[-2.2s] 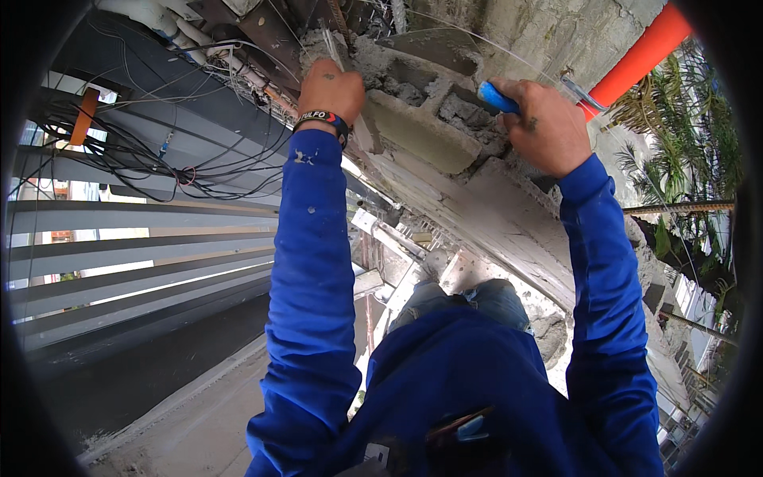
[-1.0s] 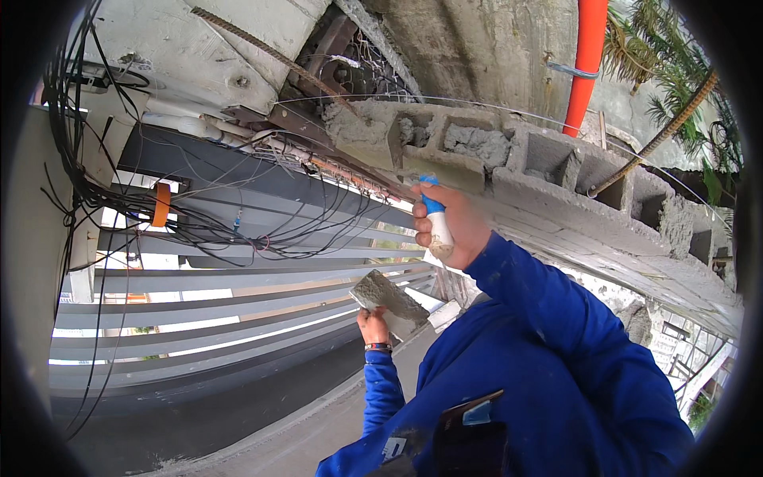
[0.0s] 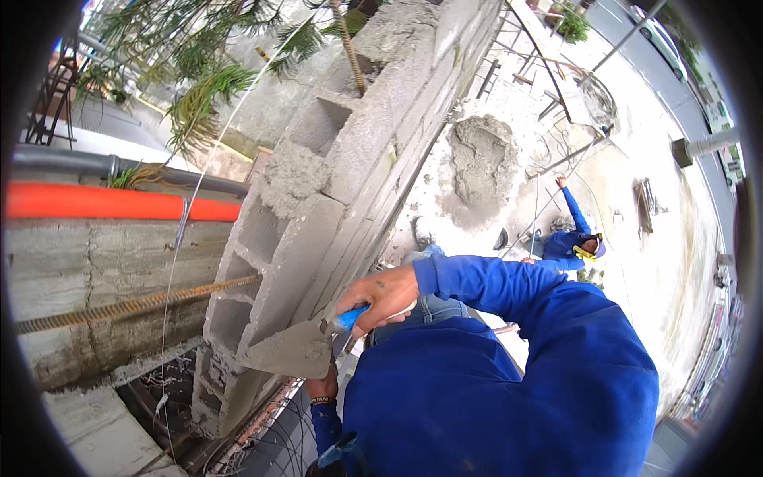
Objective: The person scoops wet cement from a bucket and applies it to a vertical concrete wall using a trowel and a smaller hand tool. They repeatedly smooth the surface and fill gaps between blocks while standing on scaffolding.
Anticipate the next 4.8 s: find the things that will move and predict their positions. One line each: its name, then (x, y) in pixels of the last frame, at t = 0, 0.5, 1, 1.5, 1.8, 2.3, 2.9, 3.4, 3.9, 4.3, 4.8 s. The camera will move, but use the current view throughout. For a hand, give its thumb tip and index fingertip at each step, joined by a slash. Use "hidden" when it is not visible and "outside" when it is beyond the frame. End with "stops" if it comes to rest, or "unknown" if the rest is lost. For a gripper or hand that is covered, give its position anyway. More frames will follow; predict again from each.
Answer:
masonry trowel with blue and white handle: (312, 340) (528, 192) (528, 195) (524, 162) (523, 150) (511, 139) (518, 144) (515, 134) (499, 173) (509, 185) (499, 169)
small flat rectangular scraper board: (327, 346) (429, 207) (451, 147) (451, 126) (460, 118) (485, 136) (484, 110) (501, 153) (475, 148) (486, 146) (491, 137)
left hand: (331, 364)/(320, 350) (428, 219)/(423, 213) (450, 146)/(445, 141) (453, 123)/(451, 121) (462, 116)/(460, 114) (478, 138)/(482, 136) (484, 112)/(487, 112) (492, 150)/(497, 152) (477, 148)/(473, 148) (486, 148)/(482, 147) (493, 141)/(487, 138)
right hand: (362, 335)/(371, 329) (536, 223)/(535, 221) (522, 210)/(527, 212) (521, 172)/(525, 174) (522, 159)/(526, 161) (516, 148)/(516, 147) (527, 157)/(528, 156) (522, 147)/(522, 146) (501, 186)/(502, 183) (504, 194)/(507, 195) (497, 173)/(500, 174)

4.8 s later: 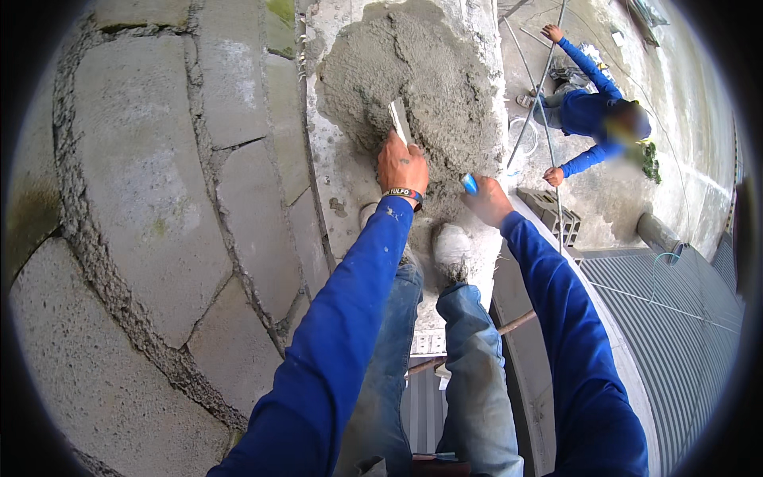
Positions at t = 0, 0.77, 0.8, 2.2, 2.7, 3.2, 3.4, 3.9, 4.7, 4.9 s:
masonry trowel with blue and white handle: (465, 176) outside outside outside outside outside outside outside outside outside
small flat rectangular scraper board: (402, 128) outside outside outside outside outside outside outside outside outside
left hand: (409, 142)/(392, 134) outside outside outside outside outside outside outside outside outside
right hand: (463, 196)/(471, 190) outside outside outside outside outside outside outside outside outside

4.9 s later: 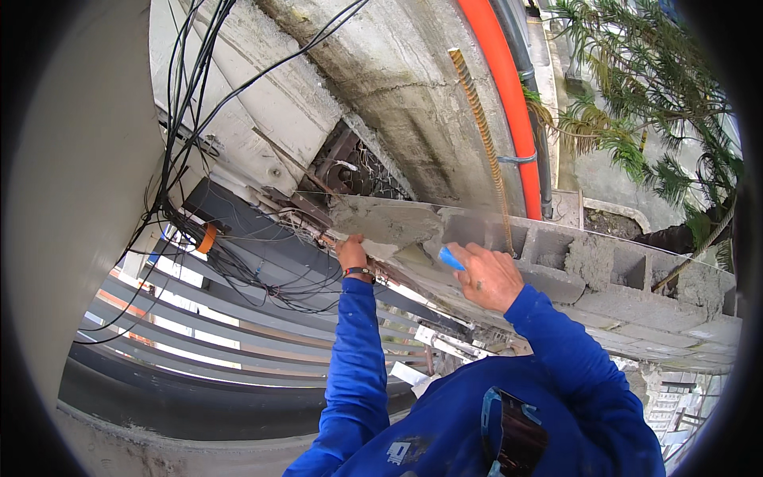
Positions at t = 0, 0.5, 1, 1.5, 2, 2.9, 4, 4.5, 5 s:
masonry trowel with blue and white handle: (427, 255) (394, 206) (384, 249) (412, 252) (391, 210) (490, 245) (583, 418) (594, 391) (615, 411)
small flat rectangular scraper board: (367, 247) (355, 294) (370, 351) (381, 387) (399, 370) (433, 335) (611, 368) (613, 373) (615, 356)
left hand: (359, 229)/(355, 225) (341, 301)/(338, 297) (379, 387)/(378, 385) (374, 380)/(370, 379) (377, 378)/(372, 374) (431, 334)/(438, 326) (610, 369)/(613, 362) (611, 376)/(612, 372) (612, 358)/(614, 353)
right hand: (465, 272)/(459, 250) (415, 250)/(418, 238) (382, 272)/(386, 276) (409, 268)/(411, 276) (379, 230)/(381, 234) (498, 282)/(502, 286) (573, 417)/(572, 422) (589, 392)/(590, 394) (608, 417)/(608, 419)

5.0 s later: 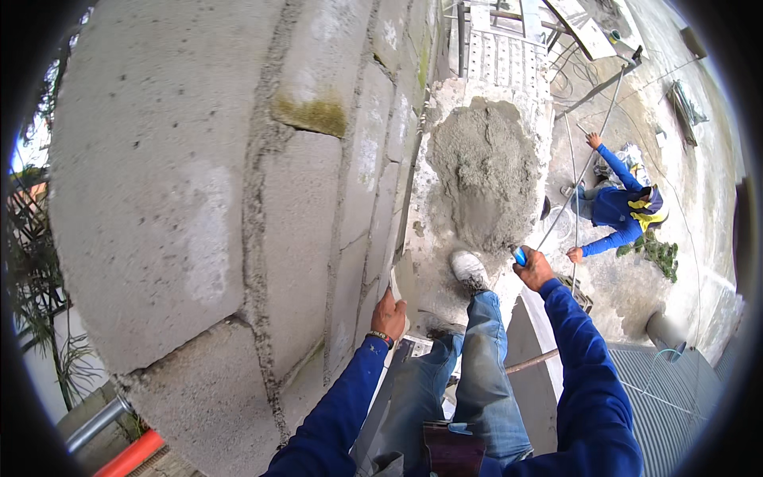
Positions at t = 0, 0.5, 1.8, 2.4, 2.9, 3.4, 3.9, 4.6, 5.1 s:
masonry trowel with blue and white handle: (507, 243) (468, 452) outside outside outside outside (365, 444) (537, 185) (506, 189)
small flat rectangular scraper board: (398, 292) (355, 465) outside outside (408, 476) outside (364, 435) (434, 176) (478, 206)
left hand: (400, 305)/(394, 291) (365, 475)/(357, 466) (457, 474)/(458, 472) outside outside outside (369, 441)/(363, 430) (439, 182)/(432, 172) (467, 219)/(469, 209)
right hand: (514, 265)/(518, 260) (505, 464)/(504, 455) outside outside outside outside (417, 458)/(416, 447) (538, 208)/(542, 202) (517, 211)/(516, 205)

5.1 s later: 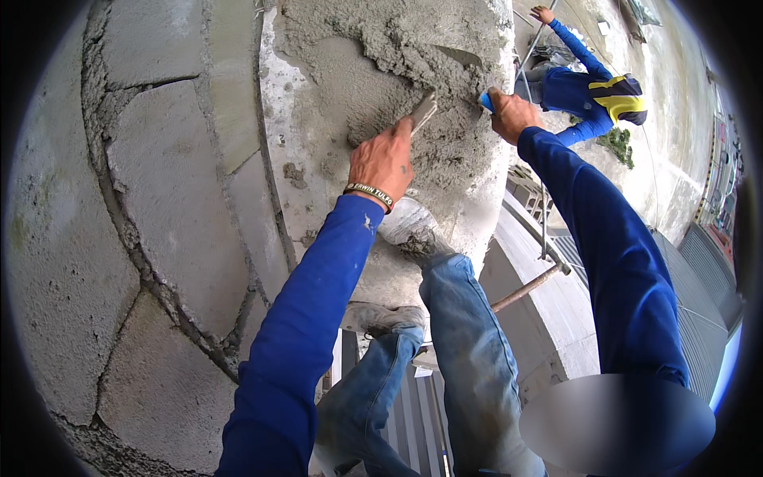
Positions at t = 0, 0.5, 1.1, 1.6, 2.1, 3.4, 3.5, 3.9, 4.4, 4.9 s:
masonry trowel with blue and white handle: (471, 72) (516, 137) (463, 189) outside hidden hidden hidden hidden hidden hidden
small flat rectangular scraper board: (420, 116) (357, 167) (386, 173) outside outside outside outside outside outside outside
left hand: (399, 149)/(398, 124) (367, 171)/(351, 163) (402, 183)/(382, 176) outside outside outside outside outside outside outside
right hand: (501, 115)/(497, 103) (522, 189)/(528, 182) (468, 214)/(470, 203) outside unknown

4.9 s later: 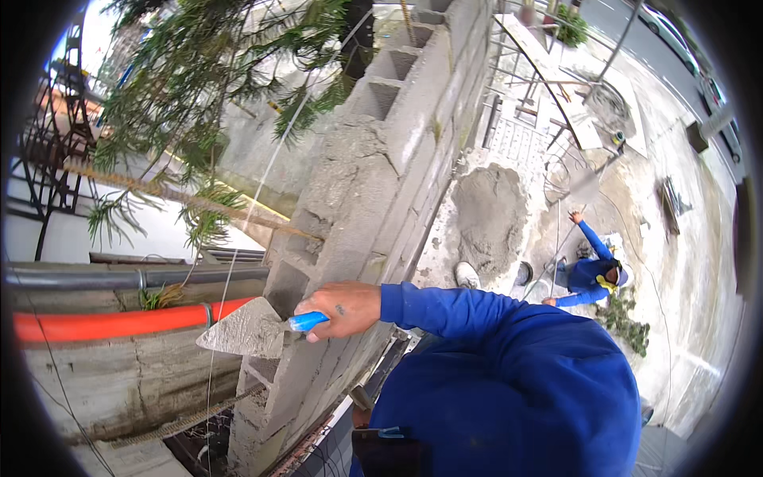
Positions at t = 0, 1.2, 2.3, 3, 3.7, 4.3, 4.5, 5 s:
masonry trowel with blue and white handle: (265, 327) (484, 242) (492, 217) (532, 226) (492, 238) (495, 250) (501, 251) (487, 245)
small flat rectangular scraper board: (360, 398) (445, 277) (446, 220) (489, 195) (475, 227) (453, 232) (462, 232) (476, 226)
left hand: (371, 404)/(364, 397) (442, 269)/(439, 266) (445, 219)/(438, 217) (482, 199)/(483, 196) (468, 234)/(473, 230) (456, 234)/(450, 231) (463, 234)/(459, 233) (478, 231)/(474, 229)
right hand: (320, 334)/(322, 322) (487, 257)/(490, 255) (503, 228)/(500, 224) (530, 243)/(533, 240) (498, 254)/(498, 251) (491, 265)/(496, 263) (495, 265)/(499, 266) (484, 253)/(487, 253)

